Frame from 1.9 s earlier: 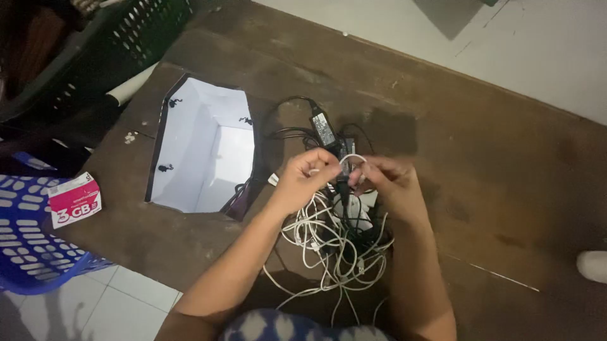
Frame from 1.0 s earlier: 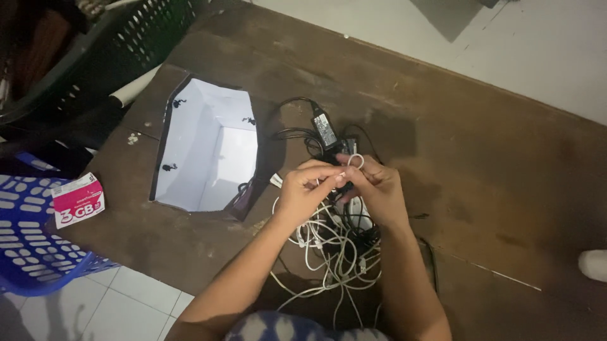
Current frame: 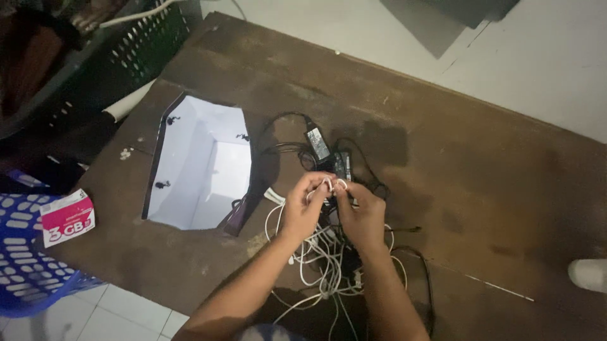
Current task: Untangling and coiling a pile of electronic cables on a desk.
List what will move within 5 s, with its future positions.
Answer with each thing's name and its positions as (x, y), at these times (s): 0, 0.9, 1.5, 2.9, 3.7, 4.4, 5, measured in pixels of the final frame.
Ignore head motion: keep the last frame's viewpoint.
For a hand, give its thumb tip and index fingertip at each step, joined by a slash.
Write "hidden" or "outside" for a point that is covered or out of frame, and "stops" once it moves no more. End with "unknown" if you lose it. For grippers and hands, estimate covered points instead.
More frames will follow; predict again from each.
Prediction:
short white charging cable: (335, 185) (335, 185) (332, 182) (365, 196) (343, 198) (347, 196) (384, 184)
left hand: (325, 186)/(328, 178) (331, 188)/(336, 178) (327, 185)/(333, 177) (328, 197)/(334, 201) (332, 199)/(340, 194) (338, 204)/(344, 190) (314, 182)/(320, 180)
right hand: (338, 186)/(340, 180) (340, 187)/(339, 173) (339, 190)/(333, 170) (379, 189)/(381, 190) (345, 200)/(346, 194) (354, 191)/(350, 192) (394, 183)/(389, 184)

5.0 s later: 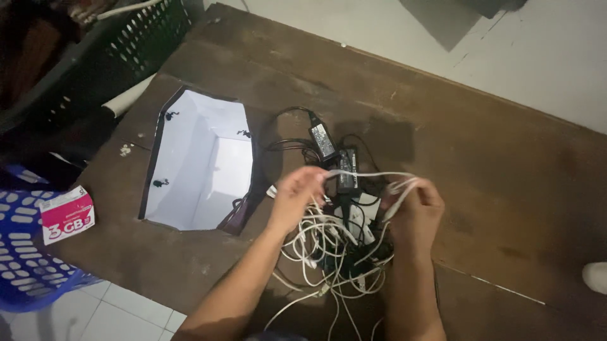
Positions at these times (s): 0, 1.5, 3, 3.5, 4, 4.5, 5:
short white charging cable: (394, 181) (364, 201) (355, 199) (354, 196) (349, 195) (360, 190) (336, 201)
left hand: (320, 178)/(326, 175) (334, 192)/(331, 195) (365, 234)/(354, 181) (345, 200)/(352, 189) (341, 201)/(349, 189) (321, 185)/(327, 189) (315, 183)/(322, 186)
right hand: (404, 180)/(399, 181) (363, 199)/(359, 199) (356, 195)/(363, 194) (356, 200)/(358, 181) (357, 199)/(356, 194) (378, 190)/(373, 190) (351, 203)/(351, 193)

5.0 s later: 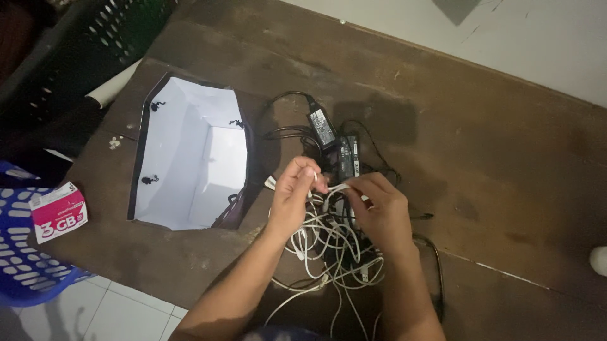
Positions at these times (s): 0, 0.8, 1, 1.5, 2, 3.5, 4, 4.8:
short white charging cable: (333, 189) (338, 185) (342, 181) (345, 181) (345, 186) (350, 206) (354, 199) (208, 158)
left hand: (310, 171)/(317, 173) (339, 192)/(346, 166) (337, 185)/(347, 166) (332, 188)/(343, 173) (334, 193)/(348, 172) (337, 206)/(351, 221) (345, 209)/(356, 193) (218, 241)/(236, 223)
right hand: (348, 190)/(348, 180) (345, 187)/(346, 178) (350, 183)/(354, 174) (348, 187)/(352, 172) (353, 188)/(357, 180) (351, 218)/(344, 197) (352, 201)/(349, 188) (207, 143)/(210, 142)

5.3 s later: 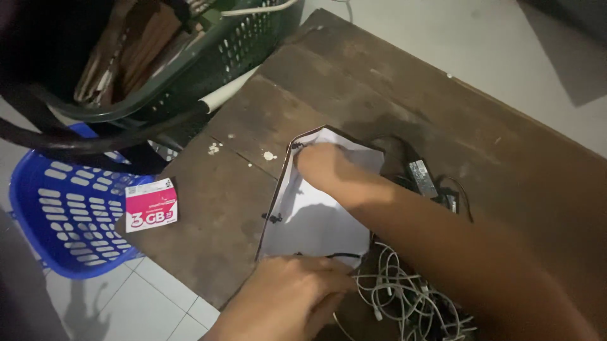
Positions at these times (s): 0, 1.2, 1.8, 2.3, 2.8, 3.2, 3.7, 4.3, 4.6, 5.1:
long white USB cable: hidden hidden (426, 300) (448, 271) (434, 265) (487, 277) (459, 260) (459, 255) (453, 256) (452, 262)
left hand: (334, 309)/(347, 290) outside (453, 287)/(461, 279) (468, 260)/(469, 267) (443, 189)/(459, 175) (480, 278)/(504, 233) (462, 257)/(464, 250) (461, 251)/(472, 237) (462, 264)/(470, 234) (457, 265)/(469, 227)
right hand: (310, 165)/(308, 163) (490, 253)/(479, 240) (434, 316)/(436, 311) (500, 297)/(506, 271) (449, 319)/(442, 301) (486, 287)/(480, 268) (497, 269)/(498, 261) (463, 268)/(466, 258) (459, 270)/(462, 259) (488, 276)/(494, 265)

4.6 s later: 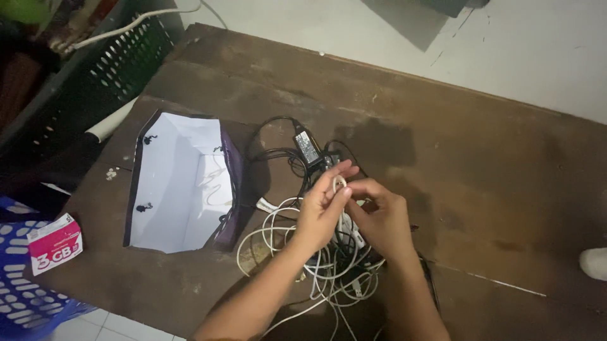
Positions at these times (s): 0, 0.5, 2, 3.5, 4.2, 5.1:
long white USB cable: (339, 187) (334, 191) (360, 206) (369, 201) (389, 197) (364, 203)
left hand: (346, 191)/(347, 164) (342, 193)/(336, 156) (351, 205)/(354, 200) (349, 215)/(363, 208) (358, 219)/(371, 221) (342, 207)/(346, 205)
right hand: (346, 197)/(346, 187) (361, 191)/(361, 180) (356, 216)/(358, 195) (376, 204)/(351, 191) (423, 186)/(404, 168) (376, 207)/(377, 185)

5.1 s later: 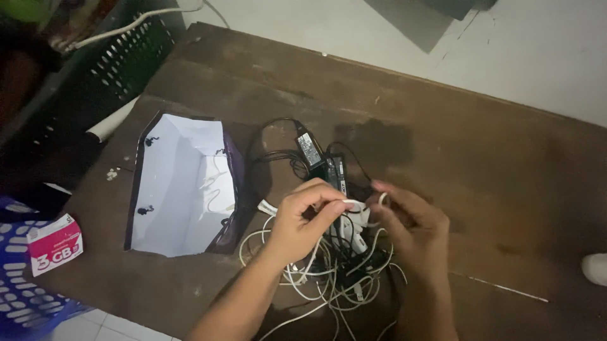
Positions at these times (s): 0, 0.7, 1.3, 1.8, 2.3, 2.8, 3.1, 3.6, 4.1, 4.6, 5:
long white USB cable: (365, 204) (361, 202) (362, 199) (362, 224) (391, 203) (358, 210) (355, 216) (355, 215) (377, 206) (388, 211) (386, 208)
left hand: (343, 208)/(347, 206) (342, 202)/(346, 195) (349, 206)/(359, 190) (355, 236)/(340, 209) (366, 233)/(378, 210) (338, 214)/(347, 216) (333, 211)/(344, 213) (332, 211)/(345, 212) (356, 214)/(358, 216) (361, 225)/(362, 219) (361, 228)/(360, 225)
right hand: (377, 208)/(378, 186) (357, 209)/(361, 185) (360, 206)/(365, 182) (359, 237)/(349, 214) (389, 209)/(382, 185) (364, 217)/(352, 195) (351, 228)/(341, 202) (352, 224)/(347, 200) (379, 211)/(377, 194) (390, 198)/(381, 198) (389, 199)/(382, 200)

